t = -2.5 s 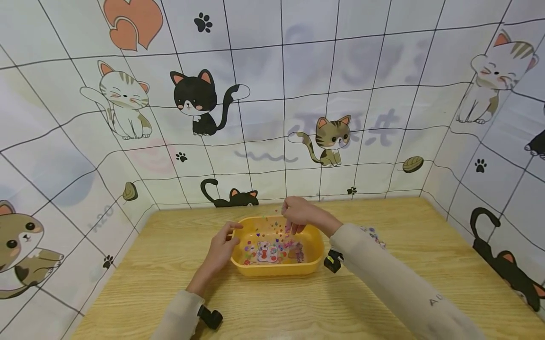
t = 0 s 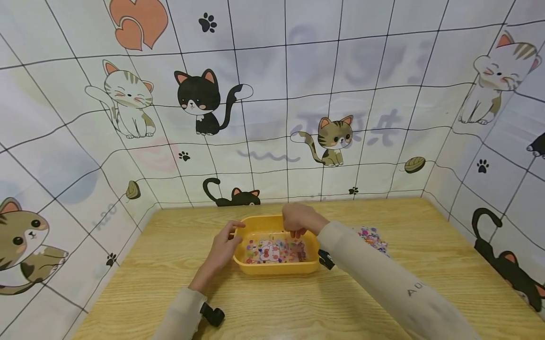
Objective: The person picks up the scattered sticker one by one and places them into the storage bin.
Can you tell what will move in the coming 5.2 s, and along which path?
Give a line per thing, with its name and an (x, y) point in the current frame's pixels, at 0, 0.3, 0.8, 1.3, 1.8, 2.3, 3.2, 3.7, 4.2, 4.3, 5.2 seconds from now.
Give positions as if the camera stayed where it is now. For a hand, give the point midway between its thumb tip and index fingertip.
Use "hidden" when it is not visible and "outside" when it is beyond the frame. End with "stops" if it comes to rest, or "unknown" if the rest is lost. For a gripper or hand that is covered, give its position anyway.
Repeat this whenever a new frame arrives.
right hand: (292, 230) (292, 230) (294, 229) (294, 232) (295, 232) (291, 222) (353, 218) (361, 225) (367, 227) (369, 228) (377, 233)

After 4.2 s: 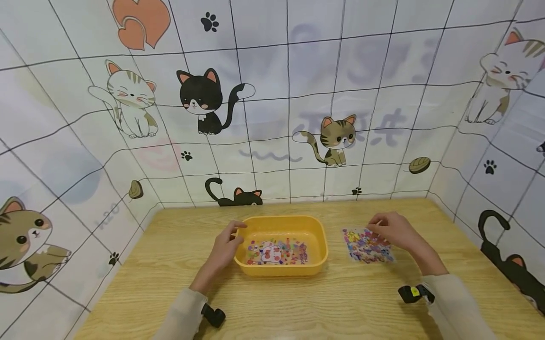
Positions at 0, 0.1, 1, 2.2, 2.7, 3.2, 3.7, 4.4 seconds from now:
right hand: (370, 228) (372, 229) (380, 234) (380, 237) (382, 237) (385, 232) (386, 236) (386, 238)

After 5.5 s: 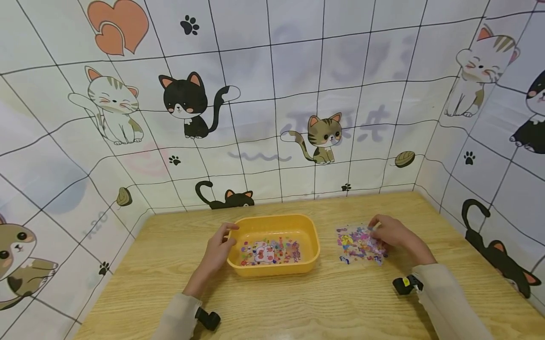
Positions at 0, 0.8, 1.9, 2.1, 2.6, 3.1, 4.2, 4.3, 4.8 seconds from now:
clear sticker sheet with pony stickers: (361, 242) (362, 242) (363, 237) (363, 236) (362, 232) (361, 228) (357, 221) stops
right hand: (374, 231) (376, 227) (377, 214) (376, 211) (377, 206) (379, 201) (376, 195) stops

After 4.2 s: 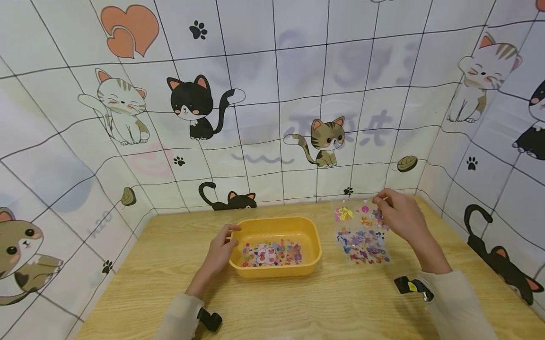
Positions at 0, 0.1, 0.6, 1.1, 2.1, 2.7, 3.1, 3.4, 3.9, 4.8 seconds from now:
clear sticker sheet with pony stickers: (359, 224) (358, 223) (354, 223) (350, 222) (325, 222) (317, 222) (313, 221) (311, 219) (303, 220) (292, 220)
right hand: (378, 199) (378, 198) (374, 199) (369, 196) (343, 196) (334, 195) (330, 194) (329, 193) (319, 193) (306, 193)

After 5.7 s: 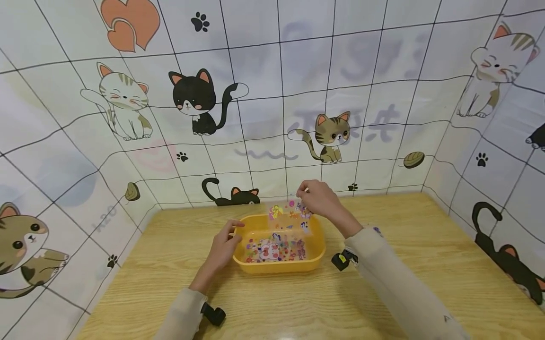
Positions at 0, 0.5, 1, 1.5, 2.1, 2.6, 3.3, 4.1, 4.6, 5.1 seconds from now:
clear sticker sheet with pony stickers: (290, 220) (285, 225) (283, 228) (282, 233) (282, 237) (282, 241) (281, 243) stops
right hand: (301, 194) (294, 199) (290, 204) (288, 209) (288, 214) (290, 219) (291, 220) (294, 224) (295, 226) (292, 228)

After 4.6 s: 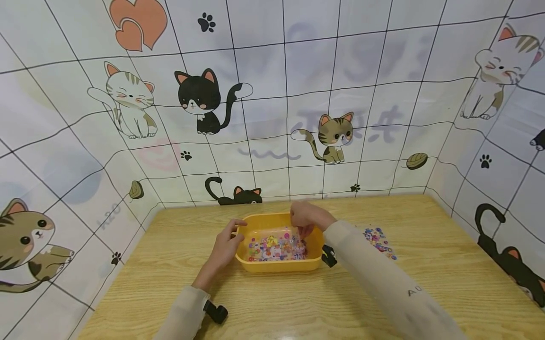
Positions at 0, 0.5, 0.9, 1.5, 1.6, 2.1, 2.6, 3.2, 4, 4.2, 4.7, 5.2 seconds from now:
right hand: (297, 226) (295, 228) (296, 228) (297, 230) (297, 230) (296, 229) (296, 212) (341, 200) (378, 226) (377, 228) (378, 234) (378, 237)

